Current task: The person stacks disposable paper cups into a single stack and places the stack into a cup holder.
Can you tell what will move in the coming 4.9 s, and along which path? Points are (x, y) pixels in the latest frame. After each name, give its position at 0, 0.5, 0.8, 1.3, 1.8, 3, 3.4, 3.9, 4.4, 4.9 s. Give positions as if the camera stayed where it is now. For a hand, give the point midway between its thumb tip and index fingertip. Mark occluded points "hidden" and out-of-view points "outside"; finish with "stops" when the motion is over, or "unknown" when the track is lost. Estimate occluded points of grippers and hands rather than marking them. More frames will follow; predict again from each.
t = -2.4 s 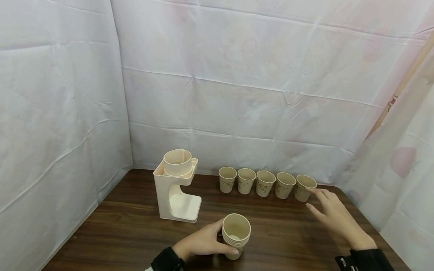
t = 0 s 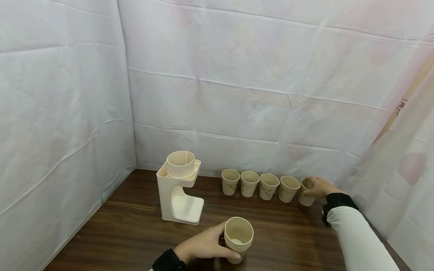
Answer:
beige printed paper cup: (307, 192) (306, 193) (307, 192) (308, 194) (309, 196) (300, 204) (291, 206) (275, 215) (268, 220) (265, 214)
right hand: (306, 187) (306, 186) (305, 185) (305, 186) (306, 189) (297, 199) (286, 201) (270, 208) (262, 215) (260, 209)

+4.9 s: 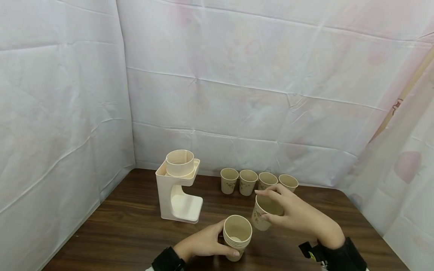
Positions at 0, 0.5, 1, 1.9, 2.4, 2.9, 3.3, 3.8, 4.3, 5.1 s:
beige printed paper cup: (265, 212) (263, 211) (252, 215) (242, 222) (239, 226) stops
right hand: (260, 207) (257, 206) (248, 210) (238, 219) (233, 228) (228, 234) (228, 235) (229, 235) (236, 229) (254, 217)

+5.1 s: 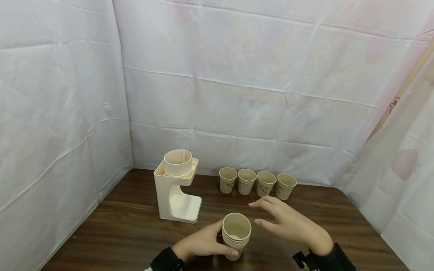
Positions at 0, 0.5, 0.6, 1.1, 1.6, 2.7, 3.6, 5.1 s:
right hand: (253, 216) (266, 206) (269, 204) (279, 198) (287, 190) (291, 180) (284, 180) (281, 180)

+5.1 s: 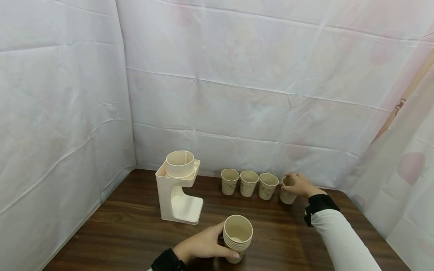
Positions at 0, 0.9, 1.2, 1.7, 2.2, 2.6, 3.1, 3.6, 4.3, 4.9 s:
beige printed paper cup: (288, 190) (295, 196) (295, 199) (292, 204) (290, 205) (284, 204) (275, 204) (261, 206) (246, 218) (241, 223)
right hand: (284, 182) (290, 189) (291, 191) (287, 197) (285, 198) (278, 198) (271, 196) (257, 200) (241, 215) (233, 225)

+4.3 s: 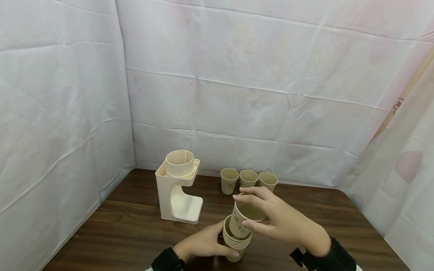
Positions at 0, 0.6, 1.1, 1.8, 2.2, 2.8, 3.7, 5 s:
beige printed paper cup: (245, 217) (241, 222) (239, 226) stops
right hand: (240, 214) (232, 224) (230, 232) (229, 236) (229, 237) (231, 234) (242, 223) (264, 195)

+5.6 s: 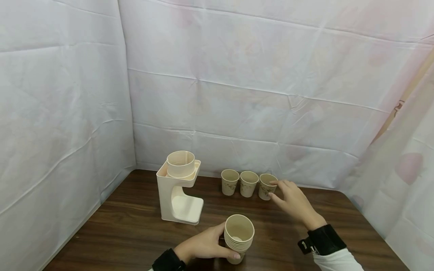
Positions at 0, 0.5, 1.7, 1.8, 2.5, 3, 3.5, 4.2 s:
beige printed paper cup: (267, 187) (267, 187) (266, 187) (266, 187) (266, 189) (268, 192) (270, 194) (268, 201)
right hand: (270, 190) (267, 183) (262, 180) (262, 180) (262, 181) (264, 184) (264, 187) (262, 193)

